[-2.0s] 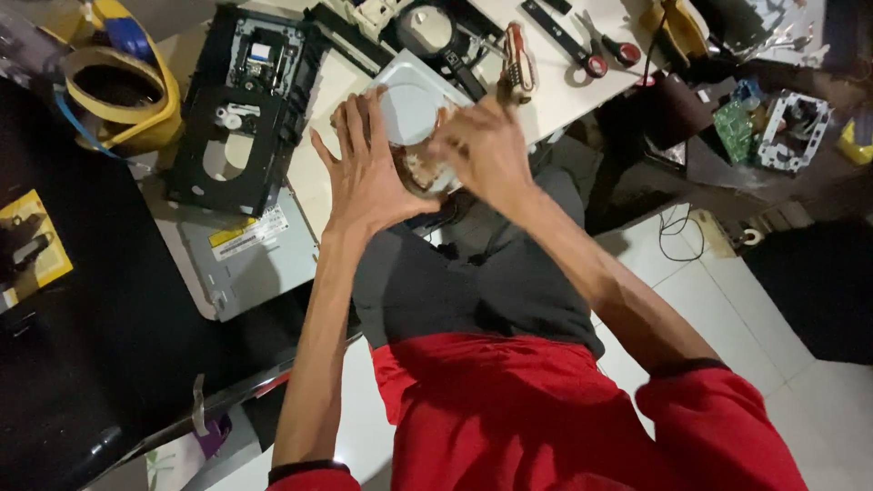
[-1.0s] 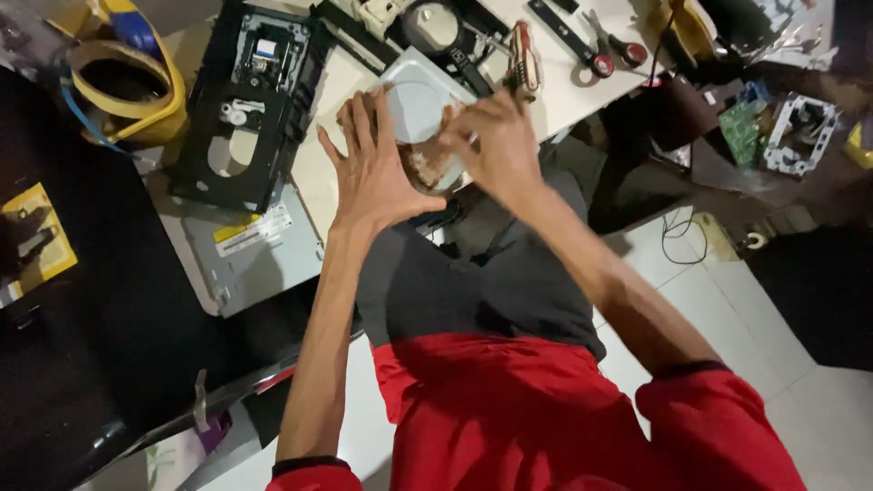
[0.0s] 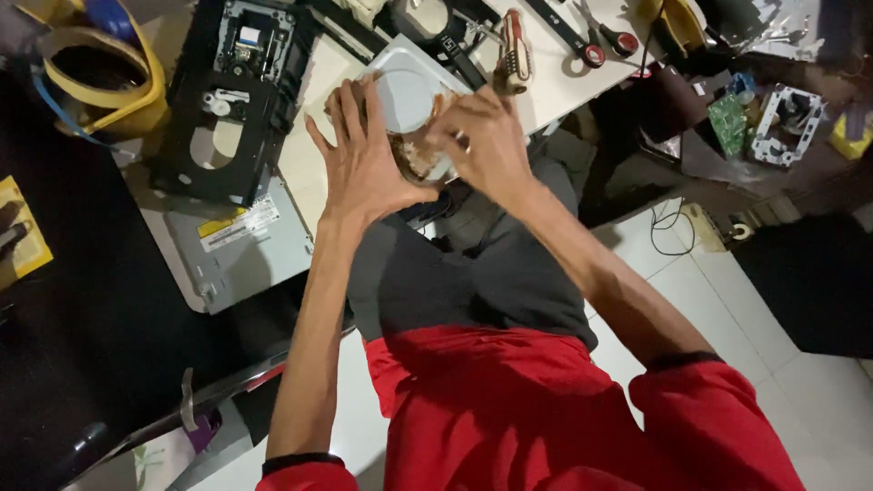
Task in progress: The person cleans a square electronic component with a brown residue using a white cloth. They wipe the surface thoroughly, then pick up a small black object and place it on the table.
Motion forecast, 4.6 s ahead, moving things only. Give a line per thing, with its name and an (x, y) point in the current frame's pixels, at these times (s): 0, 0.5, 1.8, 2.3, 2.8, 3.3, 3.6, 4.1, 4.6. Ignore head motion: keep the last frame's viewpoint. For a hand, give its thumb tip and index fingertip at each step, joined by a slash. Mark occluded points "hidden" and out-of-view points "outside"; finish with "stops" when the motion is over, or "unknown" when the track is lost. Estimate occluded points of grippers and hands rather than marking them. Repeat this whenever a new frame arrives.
left hand: (438, 192)/(368, 80) (437, 191)/(366, 81) (435, 198)/(368, 83) (435, 196)/(369, 80) (443, 189)/(363, 73) (425, 200)/(358, 88) (422, 212)/(351, 94) (421, 216)/(353, 98) (425, 217)/(356, 98)
right hand: (430, 139)/(437, 141) (430, 142)/(436, 136) (438, 131)/(448, 128) (436, 140)/(442, 133) (436, 139)/(440, 132) (426, 175)/(422, 174) (438, 155)/(414, 169) (445, 154)/(417, 171) (448, 154)/(420, 170)

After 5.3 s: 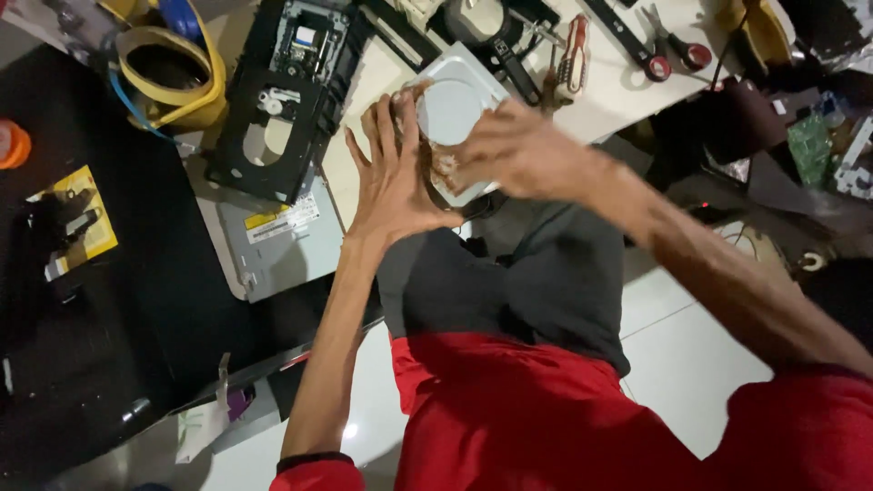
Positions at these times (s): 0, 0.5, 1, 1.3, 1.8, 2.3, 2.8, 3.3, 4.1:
square silver metal cover with brown residue: (449, 123) (449, 123) (448, 122) (449, 121) (451, 121) (446, 123) (447, 120) (454, 120) (444, 141)
small scrubbing cloth: hidden hidden hidden hidden (441, 158) (438, 162) hidden hidden (493, 117)
left hand: (471, 221)/(407, 98) (456, 223)/(405, 96) (456, 219)/(404, 95) (459, 219)/(405, 96) (455, 215)/(405, 92) (459, 217)/(407, 95) (467, 203)/(399, 90) (490, 197)/(394, 105) (498, 223)/(388, 178)
right hand: (490, 158)/(463, 180) (488, 175)/(465, 177) (469, 177)/(473, 172) (480, 174)/(469, 171) (459, 179)/(466, 178) (469, 174)/(461, 179) (478, 160)/(476, 157) (473, 150)/(476, 151) (495, 113)/(496, 103)

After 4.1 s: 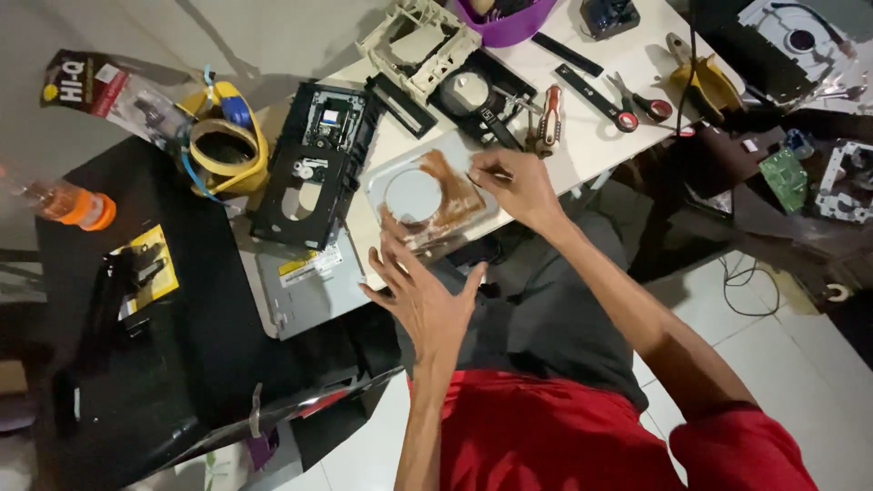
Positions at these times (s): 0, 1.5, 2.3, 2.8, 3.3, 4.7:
small scrubbing cloth: (473, 176) (468, 180) (456, 160) (443, 162) (454, 165) (455, 170)
left hand: (484, 263)/(386, 229) (462, 218)/(405, 137) (463, 218)/(402, 140) (461, 219)/(400, 142) (463, 217)/(406, 137) (461, 216)/(406, 134)
right hand: (474, 173)/(475, 165) (468, 178)/(476, 184) (462, 161)/(455, 152) (453, 161)/(445, 158) (462, 169)/(459, 165) (463, 170)/(468, 171)

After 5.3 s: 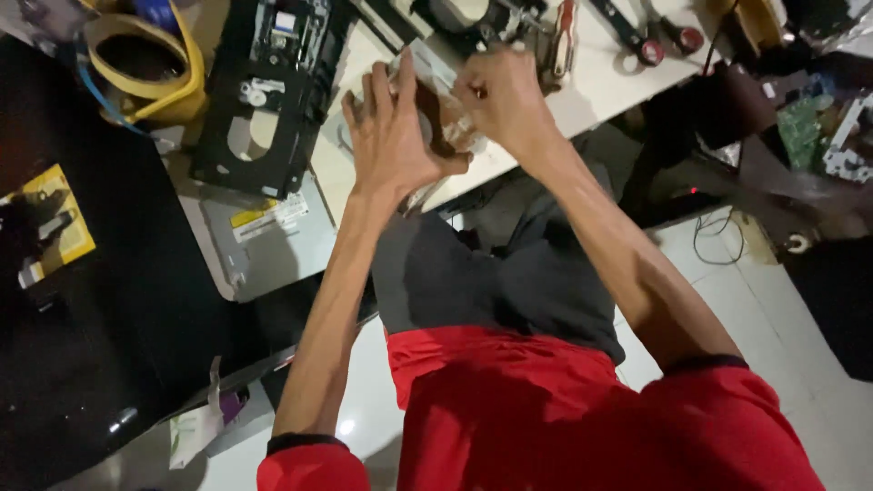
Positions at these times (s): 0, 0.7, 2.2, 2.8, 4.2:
small scrubbing cloth: (460, 93) (474, 104) (479, 115) hidden hidden
right hand: (470, 90)/(466, 91) (481, 102)/(478, 103) (487, 116)/(485, 114) (470, 91)/(466, 86) (478, 95)/(472, 87)

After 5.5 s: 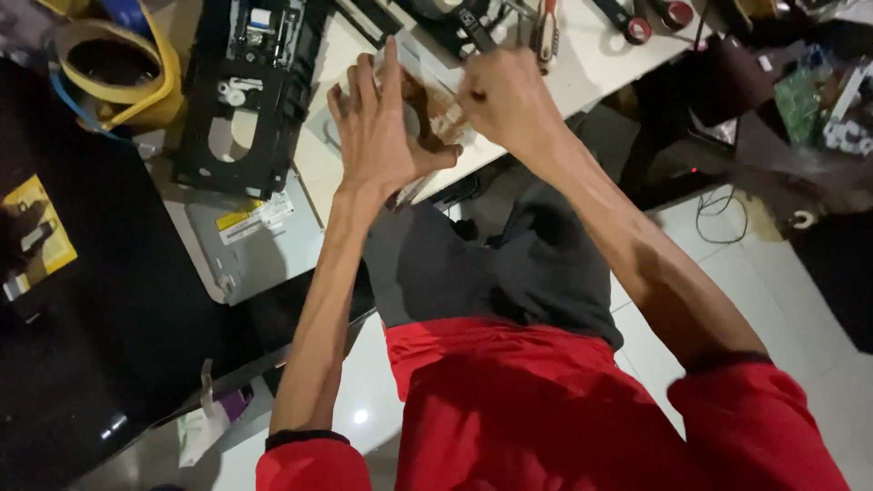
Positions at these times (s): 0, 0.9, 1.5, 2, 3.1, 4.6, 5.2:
right hand: (473, 96)/(475, 95) (476, 99)/(480, 101) (463, 82)/(457, 86) (483, 108)/(478, 112) (466, 91)/(459, 88) (483, 117)/(477, 115) (464, 95)/(455, 92)

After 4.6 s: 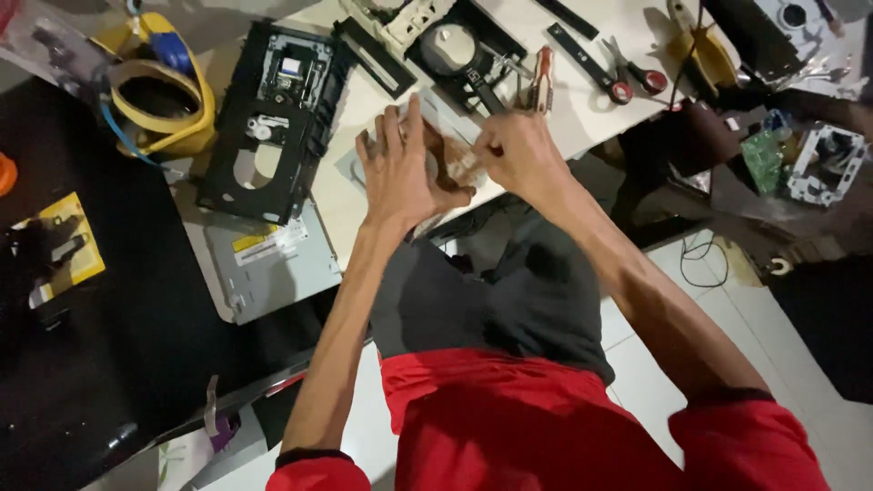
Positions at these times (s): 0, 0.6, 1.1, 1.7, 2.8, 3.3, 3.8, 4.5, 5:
square silver metal cover with brown residue: (419, 165) (425, 160) (420, 162) (423, 165) (428, 172) (415, 168) (420, 186) (410, 170) (414, 167)
small scrubbing cloth: (479, 149) hidden hidden (484, 148) (512, 151) (511, 156) (476, 151) (454, 145) hidden
left hand: (469, 196)/(411, 96) (471, 194)/(417, 92) (471, 196)/(413, 94) (474, 198)/(416, 97) (492, 194)/(412, 109) (476, 173)/(373, 119) (454, 239)/(422, 117) (439, 241)/(426, 114) (428, 241)/(423, 119)
right hand: (493, 153)/(488, 152) (475, 135)/(468, 131) (496, 144)/(493, 150) (496, 153)/(494, 153) (512, 152)/(521, 141) (512, 160)/(515, 152) (477, 149)/(480, 141) (453, 152)/(456, 146) (460, 120)/(469, 125)

